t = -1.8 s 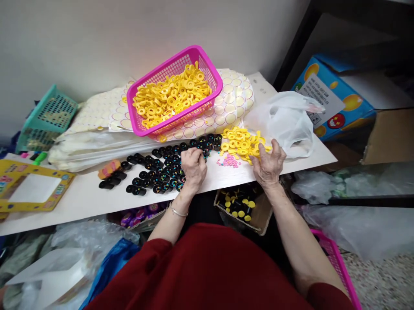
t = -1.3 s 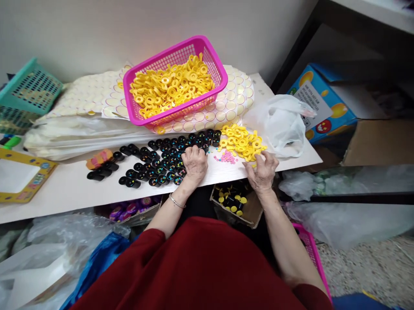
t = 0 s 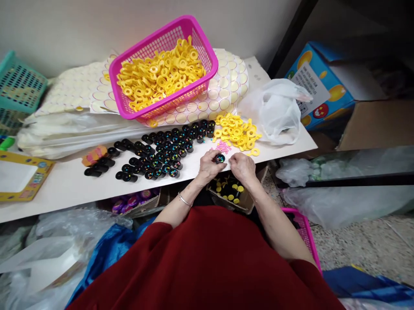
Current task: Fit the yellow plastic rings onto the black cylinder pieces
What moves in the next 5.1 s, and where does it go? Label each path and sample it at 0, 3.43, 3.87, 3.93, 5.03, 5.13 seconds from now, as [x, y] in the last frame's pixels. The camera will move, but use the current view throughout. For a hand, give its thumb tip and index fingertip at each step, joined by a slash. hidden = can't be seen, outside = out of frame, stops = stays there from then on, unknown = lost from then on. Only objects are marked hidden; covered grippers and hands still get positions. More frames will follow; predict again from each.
black cylinder piece: [220, 158] [221, 157] [228, 157] stops
yellow plastic ring: [255, 152] [255, 152] [255, 153] [255, 153] [228, 156] [229, 156]
right hand: [232, 159]/[230, 161] [217, 214]/[218, 213] [256, 157]/[254, 149] [254, 156]/[253, 149] [227, 158]/[227, 156] [226, 158]/[226, 156]

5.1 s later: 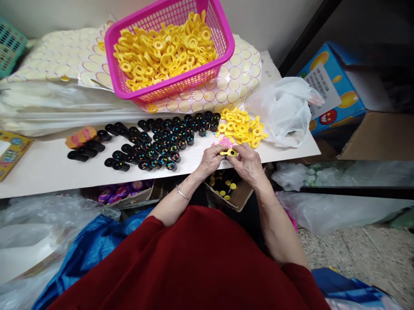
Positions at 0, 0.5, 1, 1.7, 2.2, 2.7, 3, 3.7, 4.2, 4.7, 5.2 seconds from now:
black cylinder piece: [233, 155] [230, 160] [229, 160] [244, 183] hidden hidden hidden hidden hidden hidden hidden
yellow plastic ring: [232, 152] [232, 156] [231, 156] [249, 181] [252, 194] [250, 200] [244, 195] [236, 188] hidden hidden hidden
left hand: [223, 155]/[230, 150] [234, 149]/[232, 155] [235, 148]/[230, 152] [251, 193]/[253, 180] [252, 206]/[262, 192] [244, 204]/[258, 203] [245, 202]/[253, 200] [207, 132]/[199, 133] [205, 131]/[201, 132] [226, 158]/[226, 151] [227, 160]/[228, 152]
right hand: [229, 155]/[229, 153] [236, 146]/[232, 150] [233, 145]/[232, 153] [255, 166]/[247, 175] [250, 198]/[247, 181] [245, 205]/[242, 188] [240, 199]/[237, 186] [235, 179]/[235, 182] [236, 159]/[233, 162] [240, 157]/[237, 160] [229, 152]/[226, 156]

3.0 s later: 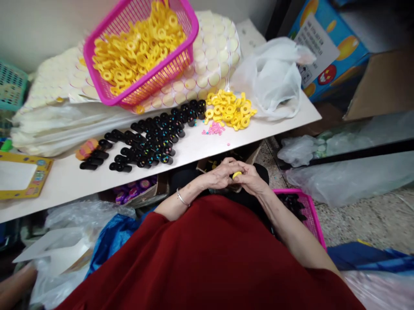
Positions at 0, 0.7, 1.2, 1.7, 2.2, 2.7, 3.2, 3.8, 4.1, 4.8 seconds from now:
yellow plastic ring: hidden hidden hidden hidden hidden hidden hidden [247, 122] [224, 133] [219, 138]
left hand: [240, 182]/[249, 178] [194, 121]/[188, 124] [192, 121]/[190, 122] [218, 143]/[217, 136] [220, 145]/[219, 136] [220, 145]/[220, 137] [221, 144]/[220, 136] [221, 145]/[219, 136] [223, 144]/[220, 136] [216, 142]/[219, 134]
right hand: [233, 178]/[230, 167] [230, 162]/[231, 165] [228, 142]/[226, 145] [230, 139]/[228, 142] [218, 136]/[217, 141] [218, 136]/[216, 141] [217, 137]/[218, 138] [243, 123]/[249, 120] [223, 136]/[225, 127] [216, 141]/[217, 136]

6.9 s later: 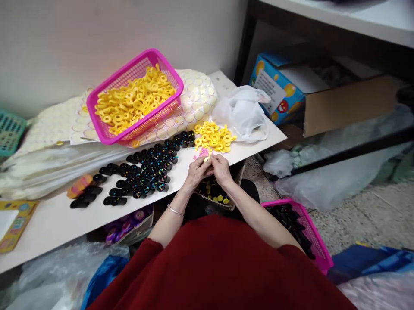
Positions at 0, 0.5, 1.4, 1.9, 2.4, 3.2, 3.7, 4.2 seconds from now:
yellow plastic ring: [207, 159] [221, 170] [213, 164] [215, 166] [213, 163] [236, 189] [240, 192] [230, 193]
left hand: [211, 160]/[211, 159] [225, 174]/[224, 169] [214, 159]/[215, 161] [214, 159]/[216, 162] [221, 170]/[217, 161] [242, 196]/[238, 187] [239, 196]/[237, 195] [231, 198]/[229, 194]
right hand: [209, 155]/[211, 160] [222, 165]/[223, 169] [213, 157]/[213, 161] [210, 156]/[215, 160] [209, 155]/[215, 160] [246, 197]/[233, 177] [234, 201]/[231, 183] [224, 195]/[219, 183]

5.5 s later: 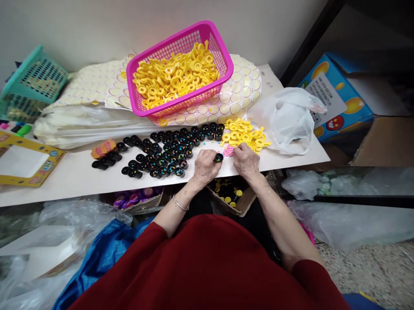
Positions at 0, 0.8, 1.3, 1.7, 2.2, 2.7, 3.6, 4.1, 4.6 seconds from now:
black cylinder piece: [219, 158] [225, 161] [225, 162] [227, 163] [222, 163] [226, 164] stops
yellow plastic ring: hidden hidden hidden hidden hidden [246, 150] [241, 156] [230, 170] [227, 162]
left hand: [218, 159]/[217, 157] [228, 165]/[223, 157] [229, 166]/[225, 157] [230, 168]/[228, 160] [226, 168]/[228, 161] [230, 169]/[227, 159] [229, 164]/[223, 152] [223, 163]/[224, 163] [227, 157]/[221, 158]
right hand: [235, 152]/[233, 154] [235, 161]/[233, 164] [236, 166]/[235, 165] [234, 162]/[232, 163] [226, 161]/[224, 165] [243, 153]/[242, 151] [244, 152]/[244, 155] [227, 175]/[229, 164] [224, 165]/[224, 160]

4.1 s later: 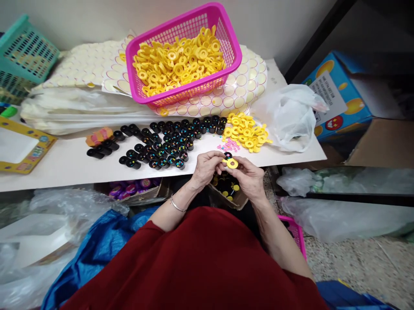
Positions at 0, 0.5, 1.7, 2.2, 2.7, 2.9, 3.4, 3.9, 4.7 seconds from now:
black cylinder piece: [228, 156] [228, 158] [226, 161] [226, 161] [236, 170] [247, 190] [254, 207] [251, 207] hidden
yellow plastic ring: [232, 164] [228, 155] [227, 157] [227, 157] [238, 166] [249, 186] [256, 203] [254, 205] [257, 222]
left hand: [225, 156]/[225, 157] [229, 150]/[223, 152] [229, 148]/[224, 157] [231, 147]/[223, 152] [245, 174]/[240, 167] [255, 196]/[252, 184] [260, 213]/[257, 203] [259, 223]/[262, 204] [258, 237]/[264, 227]
right hand: [228, 168]/[231, 157] [224, 159]/[226, 154] [228, 146]/[228, 153] [229, 147]/[229, 154] [245, 166]/[244, 168] [255, 187]/[252, 183] [259, 205]/[255, 200] [273, 197]/[257, 201] [255, 232]/[252, 209]

